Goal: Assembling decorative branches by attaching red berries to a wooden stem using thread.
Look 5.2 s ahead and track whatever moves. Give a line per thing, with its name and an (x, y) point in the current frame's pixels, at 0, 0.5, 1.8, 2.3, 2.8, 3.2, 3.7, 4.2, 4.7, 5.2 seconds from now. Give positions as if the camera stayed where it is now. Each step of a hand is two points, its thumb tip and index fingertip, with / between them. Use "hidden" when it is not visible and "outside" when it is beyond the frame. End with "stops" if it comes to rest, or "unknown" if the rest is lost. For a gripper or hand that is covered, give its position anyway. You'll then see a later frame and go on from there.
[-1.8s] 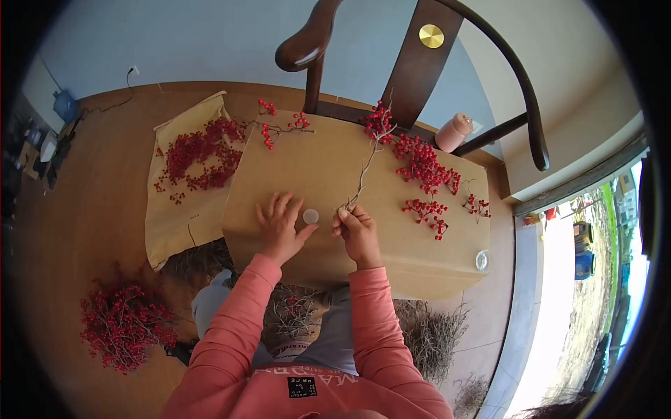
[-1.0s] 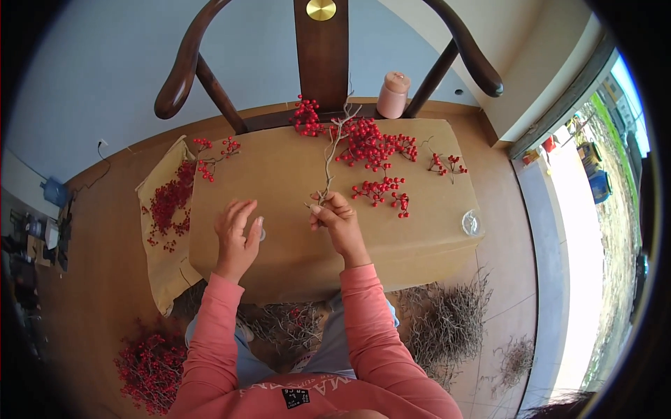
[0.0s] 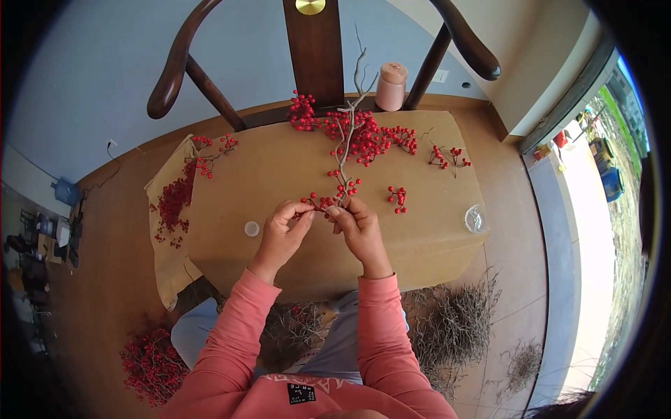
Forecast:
thin forked wooden branch: (348, 136) (297, 135) (290, 140) (294, 133) (336, 127) (295, 133) (298, 127) (334, 123) (315, 120) (284, 149)
small red berry sprig: (316, 201) (301, 199) (305, 198) (310, 202) (303, 203) (301, 200) (306, 199) (299, 190) (290, 192) (316, 216)
left hand: (312, 218)/(313, 213) (302, 218)/(304, 216) (306, 220)/(310, 220) (312, 224)/(315, 225) (300, 220)/(303, 217) (303, 221)/(307, 218) (307, 221)/(313, 218) (300, 218)/(304, 209) (285, 228)/(277, 211) (293, 232)/(291, 226)
right hand: (333, 209)/(333, 211) (325, 217)/(327, 212) (324, 214)/(327, 211) (320, 214)/(323, 212) (326, 217)/(325, 213) (322, 221)/(323, 216) (325, 220)/(327, 216) (322, 217)/(320, 208) (317, 216)/(316, 209) (327, 210)/(330, 193)

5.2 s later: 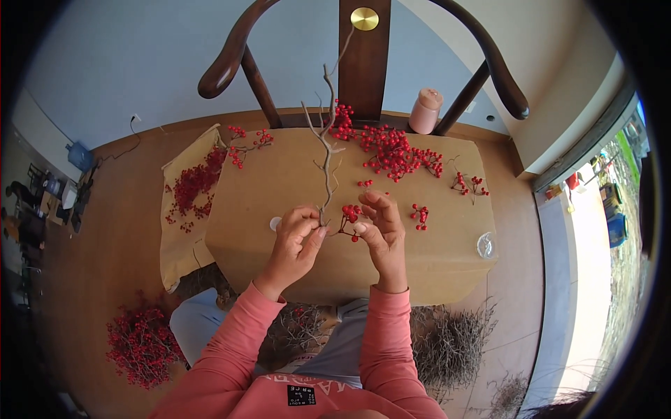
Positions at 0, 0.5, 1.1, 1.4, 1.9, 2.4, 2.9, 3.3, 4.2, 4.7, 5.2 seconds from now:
thin forked wooden branch: (327, 152) (330, 171) (323, 173) (319, 176) (286, 194) (288, 190) (305, 186) (358, 173) (389, 190) (360, 194) (359, 194)
small white plastic cap: (276, 223) (276, 223) (276, 223) (276, 223) (286, 223) (293, 226) (291, 221) (284, 221) (279, 220) stops
small red berry sprig: (350, 219) (321, 249) (317, 259) (317, 259) (328, 261) (331, 266) (333, 260) (368, 257) (394, 270) (384, 277) (383, 277)
dense red berry sprig: (368, 186) (368, 186) (368, 186) (368, 186) (368, 186) (368, 186) (368, 186) (368, 186) (353, 199) stops
left hand: (323, 231)/(322, 226) (299, 253)/(298, 244) (296, 256)/(298, 246) (294, 256)/(292, 241) (289, 233)/(281, 218) (297, 234)/(293, 219) (294, 233)/(288, 216) (291, 234)/(279, 210) (361, 221)/(356, 216) (348, 222)/(352, 222) (347, 224)/(350, 224)
right hand: (359, 215)/(365, 200) (312, 232)/(307, 225) (305, 231)/(305, 229) (302, 230)/(303, 228) (307, 230)/(306, 226) (308, 232)/(310, 223) (312, 226)/(317, 216) (357, 213)/(362, 205) (389, 226)/(394, 219) (366, 236)/(371, 226) (363, 237)/(367, 227)

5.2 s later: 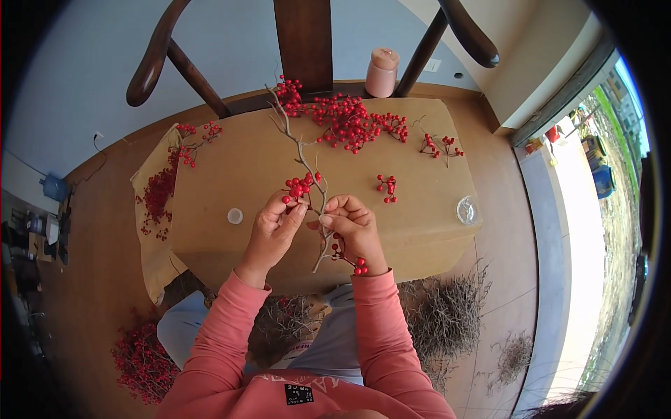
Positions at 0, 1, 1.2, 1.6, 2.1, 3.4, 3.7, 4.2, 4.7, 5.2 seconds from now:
thin forked wooden branch: (311, 174) (314, 162) (324, 161) (327, 168) (332, 168) (352, 176) (339, 179) (234, 247) (194, 325) (207, 336)
small red berry sprig: (352, 262) (348, 261) (350, 261) (352, 265) (356, 268) (332, 264) (337, 269) (289, 325) (240, 384) (229, 379)
dense red berry sprig: (301, 188) (309, 190) (312, 189) (316, 188) (319, 190) (321, 203) (307, 209) (222, 300) (205, 396) (210, 404)
forked red berry sprig: hidden hidden hidden hidden hidden (300, 202) (264, 184) (177, 258) (191, 333) (193, 342)
left hand: (302, 209)/(306, 209) (306, 210)/(307, 210) (309, 210)/(309, 210) (314, 210)/(314, 211) (319, 215)/(320, 215) (295, 205)/(295, 188) (263, 207)/(263, 201) (188, 290)/(178, 271) (212, 356)/(206, 353) (213, 359)/(211, 357)
right hand: (323, 221)/(326, 209) (320, 217)/(323, 211) (322, 217)/(326, 210) (325, 220)/(332, 208) (329, 222)/(336, 210) (321, 224)/(323, 223) (321, 229)/(325, 230) (254, 297)/(260, 301) (242, 346)/(231, 329) (222, 350)/(212, 343)

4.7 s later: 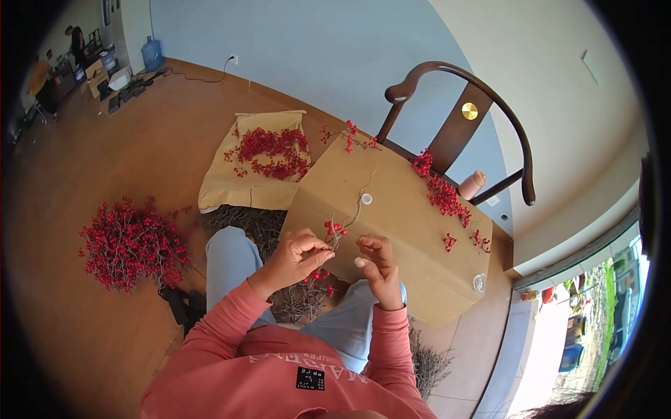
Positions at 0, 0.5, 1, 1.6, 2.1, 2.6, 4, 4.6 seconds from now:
thin forked wooden branch: (347, 225) (351, 237) (369, 235) (380, 225) (378, 217) (343, 217) (322, 212) (330, 212)
small red berry sprig: (328, 290) (327, 280) (360, 272) (374, 256) (387, 228) (341, 260) (311, 263) (315, 262)
dense red berry sprig: (313, 277) (313, 287) (319, 279) (347, 258) (365, 245) (306, 251) hidden hidden
forked red berry sprig: (333, 229) (330, 236) (293, 228) (283, 246) (293, 248) (318, 222) (302, 211) (303, 210)
left hand: (328, 256)/(328, 250) (329, 258)/(333, 254) (293, 241)/(299, 230) (275, 254)/(277, 256) (288, 256)/(289, 257) (309, 238)/(311, 239) (301, 235)/(301, 236) (300, 230)/(299, 230)
right hand: (353, 263)/(358, 247) (348, 254)/(350, 243) (366, 240)/(367, 236) (375, 201)/(376, 201) (378, 200)/(377, 201) (333, 231)/(333, 228) (311, 226)/(311, 222) (311, 226)/(313, 222)

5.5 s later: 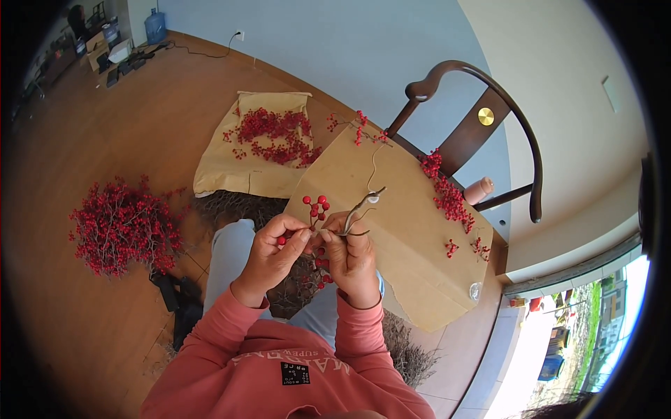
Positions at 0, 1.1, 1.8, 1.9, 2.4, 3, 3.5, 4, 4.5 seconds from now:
thin forked wooden branch: (347, 223) (354, 229) (396, 204) (394, 201) (379, 193) (390, 203) (407, 204) (445, 241) (469, 285)
small red berry sprig: (323, 277) (346, 260) (433, 267) (437, 261) (427, 244) (430, 263) (435, 270) (450, 307) hidden
dense red berry sprig: hidden (326, 280) (397, 259) hidden hidden hidden (403, 255) (426, 290) (440, 325)
forked red berry sprig: (313, 213) (331, 220) (422, 215) (419, 208) (404, 198) (413, 215) (426, 242) (439, 272) (450, 303)
left hand: (306, 236)/(308, 234) (326, 242)/(329, 239) (348, 218)/(353, 206) (357, 212)/(359, 201) (368, 208)/(366, 197) (364, 208)/(365, 196) (363, 208)/(365, 193) (362, 211)/(365, 190) (415, 227)/(423, 219)
right hand: (327, 234)/(328, 231) (340, 243)/(357, 217) (393, 213)/(389, 211) (393, 207)/(388, 207) (381, 201)/(378, 202) (387, 211)/(386, 210) (402, 212)/(400, 210) (437, 250)/(437, 245) (459, 292)/(461, 287)

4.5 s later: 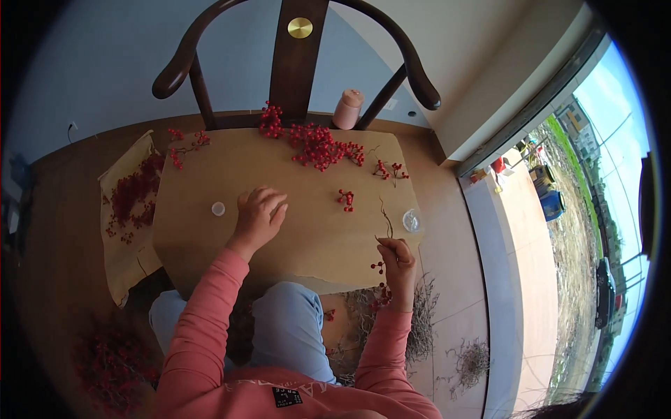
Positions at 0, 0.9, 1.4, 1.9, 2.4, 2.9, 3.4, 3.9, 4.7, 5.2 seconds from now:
thin forked wooden branch: (390, 233) (316, 260) (242, 292) (207, 318) (204, 319) (198, 312) (196, 317) (202, 313) (204, 312) (139, 304)
small red berry sprig: hidden hidden hidden hidden hidden hidden hidden hidden (226, 364) (172, 342)
dense red berry sprig: (381, 299) (334, 330) (283, 359) (273, 367) (262, 375) (251, 383) (248, 382) (249, 379) (207, 340) (153, 330)
forked red berry sprig: (379, 267) (314, 296) (253, 330) (230, 311) (229, 310) (219, 359) (214, 356) (221, 357) (181, 304) (123, 309)
short red berry sprig: (346, 200) (291, 277) (222, 317) (179, 325) (178, 330) (182, 335) (179, 336) (182, 337) (202, 270) (129, 266)
left hand: (282, 210)/(285, 196) (281, 283)/(280, 279) (222, 322)/(221, 319) (198, 335)/(194, 334) (199, 340)/(196, 339) (203, 345)/(197, 345) (199, 347)/(192, 347) (201, 347)/(197, 345) (211, 341)/(201, 333) (151, 335)/(148, 333)
right hand: (382, 247)/(379, 241) (315, 283)/(308, 280) (248, 320)/(240, 317) (220, 339)/(213, 340) (216, 339)/(212, 341) (215, 344)/(209, 342) (214, 343)/(206, 345) (218, 339)/(209, 341) (211, 310)/(208, 300) (199, 303)/(189, 291)

